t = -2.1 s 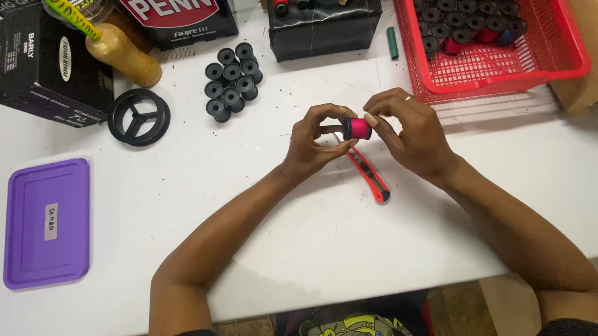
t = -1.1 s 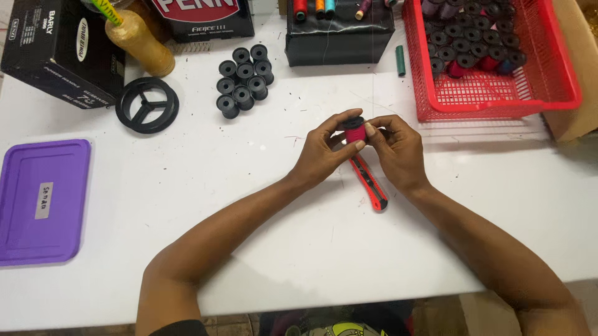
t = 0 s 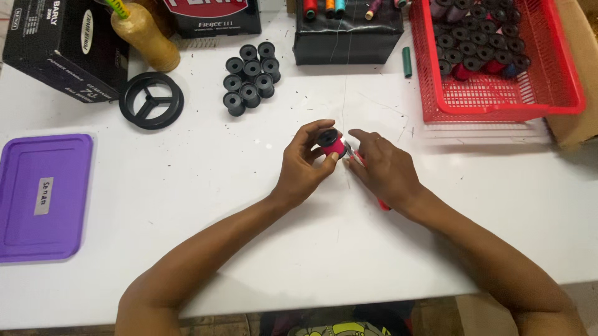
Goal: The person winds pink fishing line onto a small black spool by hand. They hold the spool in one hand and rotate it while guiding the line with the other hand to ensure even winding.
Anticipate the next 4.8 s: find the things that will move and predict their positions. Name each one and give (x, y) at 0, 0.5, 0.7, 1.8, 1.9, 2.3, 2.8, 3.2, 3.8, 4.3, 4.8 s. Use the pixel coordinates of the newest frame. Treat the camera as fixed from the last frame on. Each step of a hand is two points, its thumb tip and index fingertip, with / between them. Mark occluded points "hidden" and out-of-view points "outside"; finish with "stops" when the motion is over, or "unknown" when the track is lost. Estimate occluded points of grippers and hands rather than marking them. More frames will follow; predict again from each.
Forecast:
black spool full of pink line: (332, 145) (312, 149) (311, 149) (315, 149) (317, 150) (319, 142) (327, 149) (323, 149) (465, 19) (444, 21) (445, 17)
red utility knife: (368, 180) (368, 158) (358, 164) (357, 160) (359, 156) (366, 167) (372, 174) (364, 168) stops
left hand: (338, 157)/(332, 123) (320, 160)/(308, 130) (319, 158)/(310, 138) (323, 158)/(309, 139) (323, 160)/(309, 140) (323, 155)/(308, 135) (329, 163)/(316, 143) (329, 162)/(309, 135) (339, 165)/(322, 127) (337, 165)/(340, 161) (331, 156)/(334, 153)
right hand: (351, 161)/(353, 135) (350, 135)/(347, 141) (333, 137)/(333, 146) (334, 143)/(350, 152) (337, 139)/(353, 145) (331, 140)/(342, 141) (330, 143)/(345, 148) (347, 128)/(361, 121) (441, 29)/(477, 4) (440, 24)/(453, 14) outside

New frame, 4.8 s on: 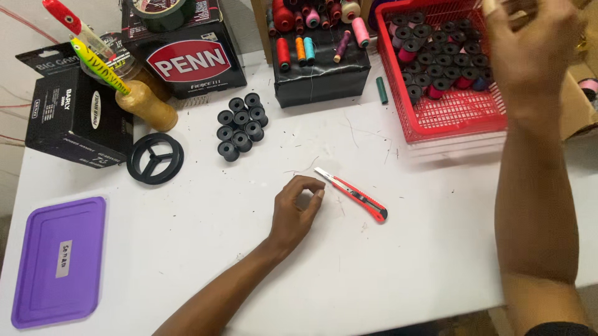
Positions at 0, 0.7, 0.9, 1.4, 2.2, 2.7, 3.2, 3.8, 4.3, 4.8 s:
empty black spool: (228, 151) (226, 152) (227, 152) (265, 151) (334, 128) (322, 119) (322, 118) (334, 127) (352, 129) (347, 125)
left hand: (320, 191)/(322, 188) (227, 156)/(215, 142) (234, 156)/(223, 148) (266, 155)/(252, 153) (329, 127)/(328, 117) (321, 121)/(316, 107) (319, 120)/(314, 108) (332, 130)/(329, 116) (351, 136)/(344, 118) (345, 129)/(342, 116)
right hand: outside/(501, 3) (409, 160)/(406, 118) (407, 166)/(406, 121) (356, 161)/(345, 133) (342, 125)/(340, 116) (363, 105)/(362, 96) (347, 115)/(348, 111) (341, 140)/(346, 129) (349, 146)/(356, 143) (342, 148)/(356, 140)

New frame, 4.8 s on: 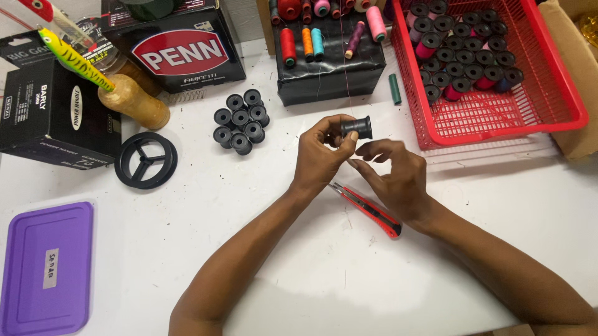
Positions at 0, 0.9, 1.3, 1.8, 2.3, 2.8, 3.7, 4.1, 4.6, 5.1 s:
empty black spool: (356, 128) (363, 127) (358, 132) (356, 121) (362, 122) (365, 123) (361, 129) (362, 131) (369, 125) (370, 116)
left hand: (355, 136)/(352, 121) (360, 127)/(361, 116) (355, 129)/(346, 120) (349, 117)/(341, 115) (350, 119)/(347, 120) (350, 122)/(347, 120) (340, 128)/(345, 122) (349, 127)/(350, 120) (348, 118)/(348, 102) (358, 122)/(354, 97)
right hand: (352, 158)/(369, 151) (357, 142)/(356, 146) (362, 114)/(363, 108) (361, 139)/(362, 138) (362, 135)/(380, 139) (357, 142)/(375, 105) (360, 139)/(367, 107) (363, 143)/(370, 112) (366, 140)/(379, 110) (377, 135)/(389, 102)

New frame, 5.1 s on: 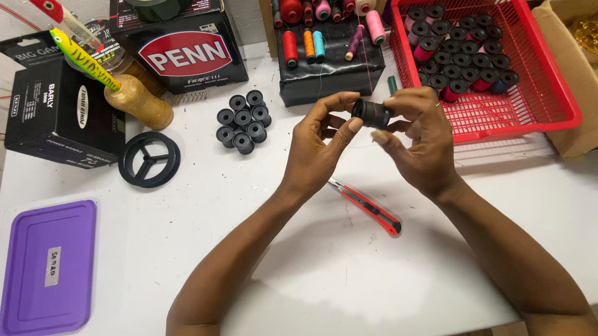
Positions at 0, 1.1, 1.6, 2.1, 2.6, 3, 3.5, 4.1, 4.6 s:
empty black spool: (371, 114) (375, 116) (375, 114) (362, 123) (348, 143) stops
left hand: (359, 119)/(355, 96) (364, 122)/(359, 107) (363, 124)/(358, 119) (355, 135)/(348, 132) (343, 156)/(336, 153) stops
right hand: (377, 131)/(388, 100) (374, 133)/(386, 102) (377, 130)/(390, 102) (368, 136)/(371, 107) (359, 147)/(357, 133) stops

